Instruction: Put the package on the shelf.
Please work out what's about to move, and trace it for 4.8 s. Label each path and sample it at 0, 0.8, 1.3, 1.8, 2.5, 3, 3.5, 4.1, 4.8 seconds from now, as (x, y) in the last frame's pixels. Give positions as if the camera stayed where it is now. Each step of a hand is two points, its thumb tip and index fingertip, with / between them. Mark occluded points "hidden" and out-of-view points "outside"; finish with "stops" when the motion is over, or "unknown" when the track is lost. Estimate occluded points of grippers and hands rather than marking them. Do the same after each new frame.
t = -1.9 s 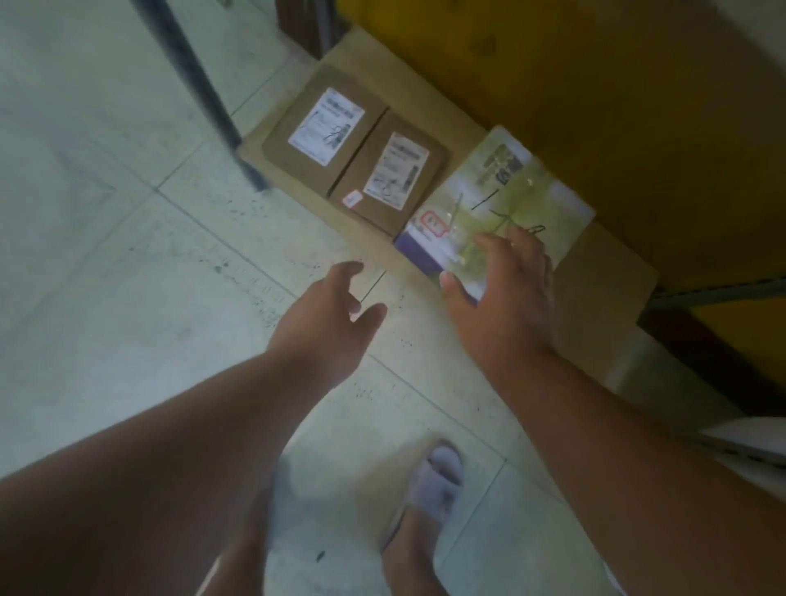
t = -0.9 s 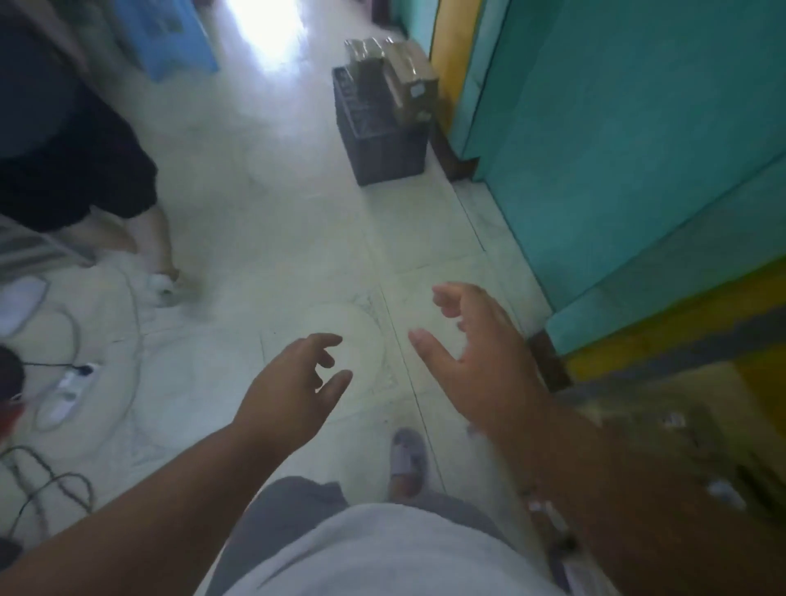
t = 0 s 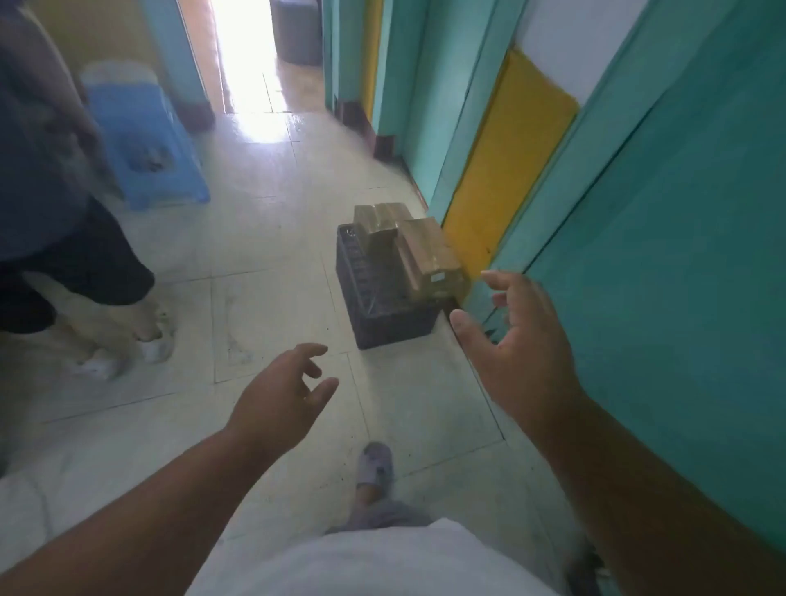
long narrow cardboard box with blue characters: (430, 254) (430, 254) (430, 254) (425, 253) (420, 142) (412, 60) (444, 108) (528, 139) (625, 562)
left hand: (336, 378)/(326, 346) (365, 179)/(362, 176) (398, 228)/(392, 223) (411, 227)/(402, 221) (368, 136)/(368, 130) (358, 54)/(371, 55) (413, 86)/(414, 87) (478, 139)/(500, 116) (485, 443)/(561, 469)
right hand: (454, 314)/(479, 278) (435, 149)/(454, 145) (443, 227)/(457, 228) (443, 260)/(451, 265) (461, 126)/(474, 123) (448, 27)/(473, 13) (438, 65)/(511, 72) (475, 154)/(479, 159) (717, 582)/outside

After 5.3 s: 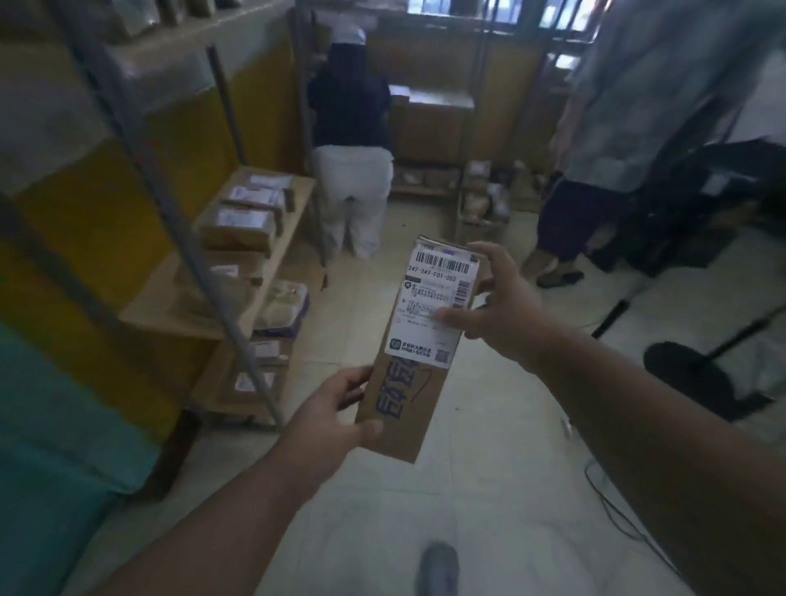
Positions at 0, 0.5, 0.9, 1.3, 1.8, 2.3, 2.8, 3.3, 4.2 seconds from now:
long narrow cardboard box with blue characters: (419, 348) (472, 220) (410, 159) (379, 136) (328, 132) (297, 138) (284, 149) (290, 132) hidden
left hand: (379, 428)/(379, 373) (441, 279)/(440, 249) (392, 207)/(388, 186) (374, 178)/(380, 157) (336, 161)/(331, 148) (317, 150)/(304, 156) (304, 157)/(296, 154) (313, 150)/(306, 151) (393, 230)/(388, 234)
right hand: (433, 318)/(463, 251) (479, 202)/(499, 160) (414, 144)/(428, 112) (378, 125)/(380, 98) (322, 118)/(315, 99) (291, 126)/(281, 120) (282, 142)/(270, 143) (290, 130)/(277, 128) (363, 187)/(343, 189)

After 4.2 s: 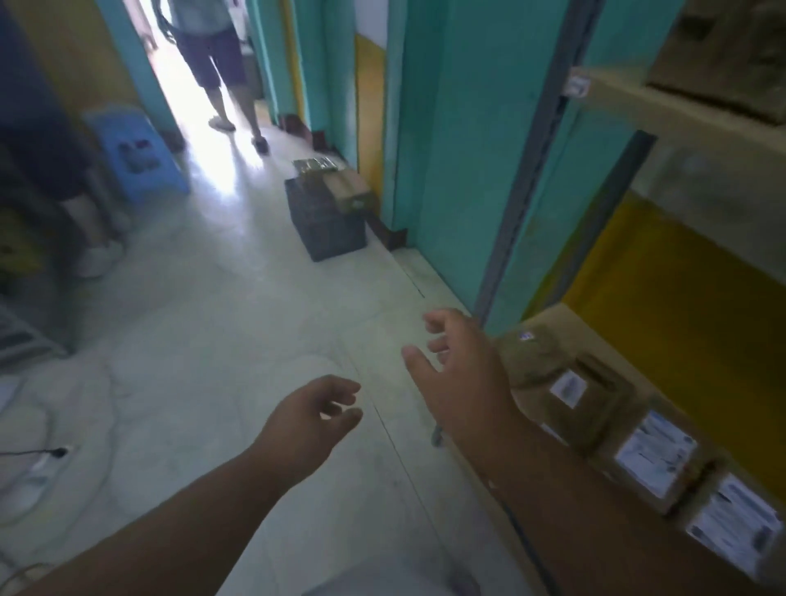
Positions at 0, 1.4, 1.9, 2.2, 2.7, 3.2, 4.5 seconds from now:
tape-wrapped cardboard box marked 1-6: (314, 172) (314, 172) (314, 172) (314, 172) (314, 172) (314, 172) (307, 91)
left hand: (358, 408)/(359, 391) (246, 120)/(246, 116) (215, 78)/(214, 75) (242, 56)/(246, 56) (277, 62)/(283, 63) (288, 95)/(295, 99) (291, 76)/(295, 77)
right hand: (405, 343)/(420, 312) (271, 66)/(280, 60) (237, 38)/(245, 32) (260, 28)/(270, 24) (290, 23)/(301, 22) (300, 66)/(310, 69) (310, 79)/(319, 81)

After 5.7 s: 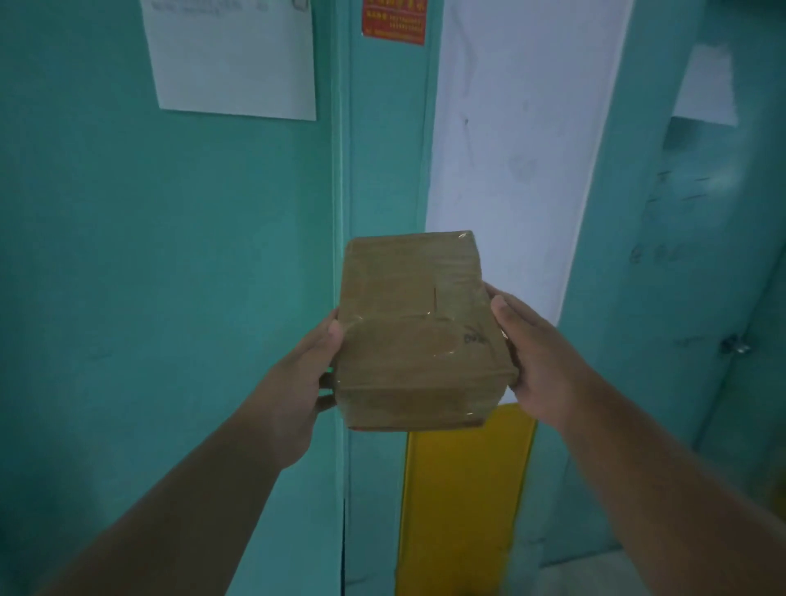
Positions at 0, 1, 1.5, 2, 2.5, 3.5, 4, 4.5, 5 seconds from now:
tape-wrapped cardboard box marked 1-6: (420, 332) (386, 402) (449, 426) (731, 460) outside outside outside outside outside
left hand: (338, 321)/(356, 306) (336, 408)/(334, 349) (389, 427)/(389, 365) (639, 427)/(648, 381) outside outside outside outside outside
right hand: (489, 299)/(463, 290) (445, 379)/(428, 340) (483, 363)/(493, 310) outside outside outside outside outside outside

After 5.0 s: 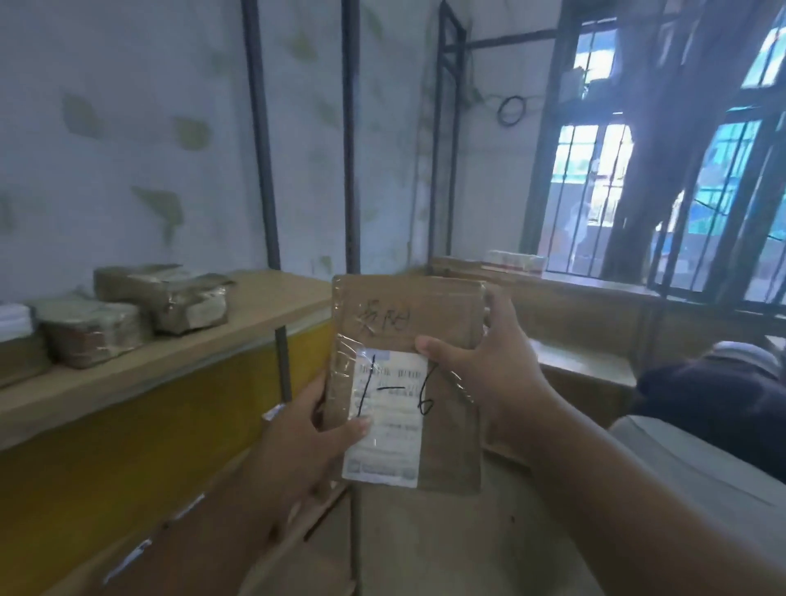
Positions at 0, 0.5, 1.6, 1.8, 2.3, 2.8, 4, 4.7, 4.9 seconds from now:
tape-wrapped cardboard box marked 1-6: (408, 382) (362, 264) (300, 229) (289, 243) (287, 259) (305, 254) hidden hidden hidden
left hand: (368, 426)/(367, 382) (342, 291)/(337, 263) (293, 247)/(259, 196) (279, 242)/(255, 220) (265, 237)/(239, 232) (270, 228)/(248, 217) unknown
right hand: (416, 344)/(462, 291) (371, 234)/(390, 202) (295, 221)/(291, 189) (284, 223)/(277, 210) (285, 228)/(288, 237) (283, 202)/(273, 185) unknown

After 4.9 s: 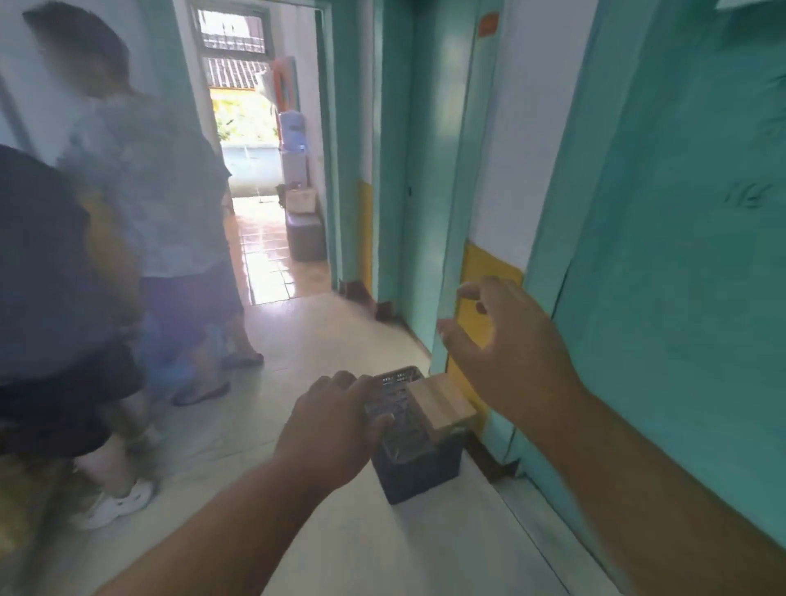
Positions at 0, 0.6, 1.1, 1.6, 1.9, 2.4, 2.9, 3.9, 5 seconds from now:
large cardboard box with yellow tape marked 1-8: (442, 406) (442, 406) (442, 406) (442, 406) (440, 404) (428, 381) (419, 277) (450, 265) (635, 473)
left hand: (392, 411)/(382, 381) (417, 302)/(414, 294) (418, 327)/(419, 329) (419, 387)/(415, 389) (422, 389)/(419, 394) (409, 365)/(406, 374) (380, 262)/(399, 275) (410, 242)/(428, 243) (521, 406)/(567, 429)
right hand: (441, 317)/(454, 289) (444, 256)/(451, 246) (439, 304)/(448, 302) (446, 379)/(456, 376) (453, 393)/(467, 389) (447, 366)/(451, 360) (447, 252)/(447, 269) (468, 250)/(480, 252) (630, 512)/(681, 534)

